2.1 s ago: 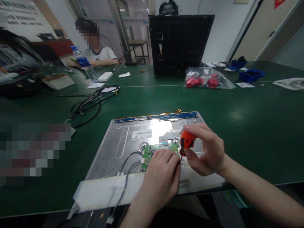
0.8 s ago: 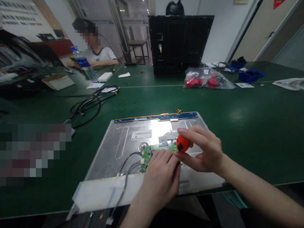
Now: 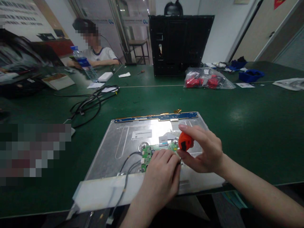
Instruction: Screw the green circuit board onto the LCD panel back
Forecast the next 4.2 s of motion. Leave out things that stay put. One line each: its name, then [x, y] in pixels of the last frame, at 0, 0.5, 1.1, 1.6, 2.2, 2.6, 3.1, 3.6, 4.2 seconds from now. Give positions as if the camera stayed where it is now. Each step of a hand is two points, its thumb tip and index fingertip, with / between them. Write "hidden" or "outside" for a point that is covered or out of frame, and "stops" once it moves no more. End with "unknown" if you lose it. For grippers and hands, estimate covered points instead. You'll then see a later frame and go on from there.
right hand: [180, 149]/[176, 125] [181, 155]/[180, 127] [183, 148]/[181, 124] [177, 147]/[176, 125] [181, 145]/[175, 122] [184, 146]/[183, 119] [177, 151]/[176, 130] [180, 152]/[180, 128] [186, 151]/[183, 126]

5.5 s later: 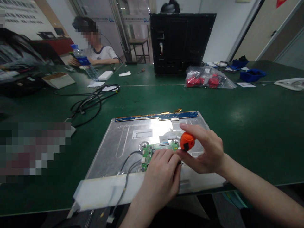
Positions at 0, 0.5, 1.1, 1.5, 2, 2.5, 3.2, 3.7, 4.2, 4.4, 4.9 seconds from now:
orange and black screwdriver: [187, 143] [189, 143] [190, 142] [188, 140] [189, 140] [187, 142] [189, 141] [191, 142] [189, 141] [191, 142] [192, 140]
right hand: [179, 149]/[177, 128] [183, 152]/[184, 126] [188, 150]/[189, 118] [178, 147]/[179, 122] [187, 146]/[183, 117] [177, 149]/[178, 124] [180, 152]/[185, 123] [189, 151]/[188, 125] [181, 147]/[181, 124] [187, 148]/[184, 121] [189, 148]/[186, 121]

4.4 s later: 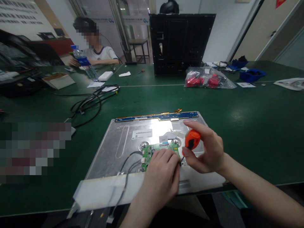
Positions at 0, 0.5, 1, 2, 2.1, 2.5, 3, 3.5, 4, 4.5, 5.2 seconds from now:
right hand: [186, 148]/[183, 121] [189, 148]/[186, 121] [182, 144]/[183, 118] [185, 148]/[189, 121] [186, 149]/[189, 122] [177, 150]/[180, 124] [186, 148]/[181, 119] [187, 148]/[180, 120] [186, 152]/[185, 127] [186, 148]/[185, 126] [181, 149]/[184, 125]

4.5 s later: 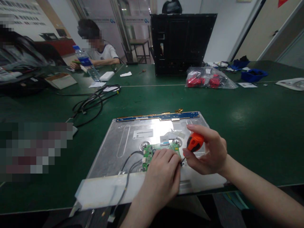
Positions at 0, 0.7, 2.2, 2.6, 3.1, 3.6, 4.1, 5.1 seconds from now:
right hand: [187, 149]/[186, 126] [183, 150]/[186, 126] [177, 151]/[181, 124] [188, 150]/[188, 124] [182, 148]/[182, 127] [186, 153]/[185, 126] [187, 148]/[183, 125] [188, 155]/[188, 129]

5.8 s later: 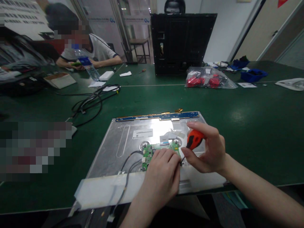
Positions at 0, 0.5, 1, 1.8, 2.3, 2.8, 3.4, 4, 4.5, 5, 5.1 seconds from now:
right hand: [184, 148]/[186, 125] [185, 147]/[190, 124] [180, 153]/[188, 130] [190, 152]/[188, 125] [184, 147]/[184, 125] [186, 148]/[191, 127] [188, 150]/[190, 125] [178, 147]/[179, 126] [187, 148]/[183, 120] [183, 146]/[182, 120] [185, 146]/[184, 119]

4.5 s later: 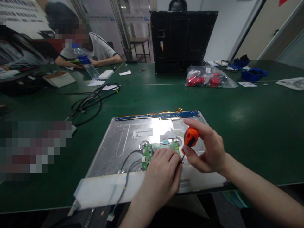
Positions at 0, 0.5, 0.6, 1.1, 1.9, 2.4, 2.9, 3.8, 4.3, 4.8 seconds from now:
orange and black screwdriver: [190, 139] [191, 140] [192, 139] [192, 142] [194, 143] [195, 144] [192, 143] stops
right hand: [187, 148]/[183, 119] [183, 145]/[182, 119] [185, 146]/[184, 118] [180, 150]/[186, 123] [191, 151]/[184, 123] [192, 154]/[188, 129] [181, 150]/[194, 121] [185, 152]/[189, 130] [183, 152]/[185, 129] [183, 150]/[189, 126]

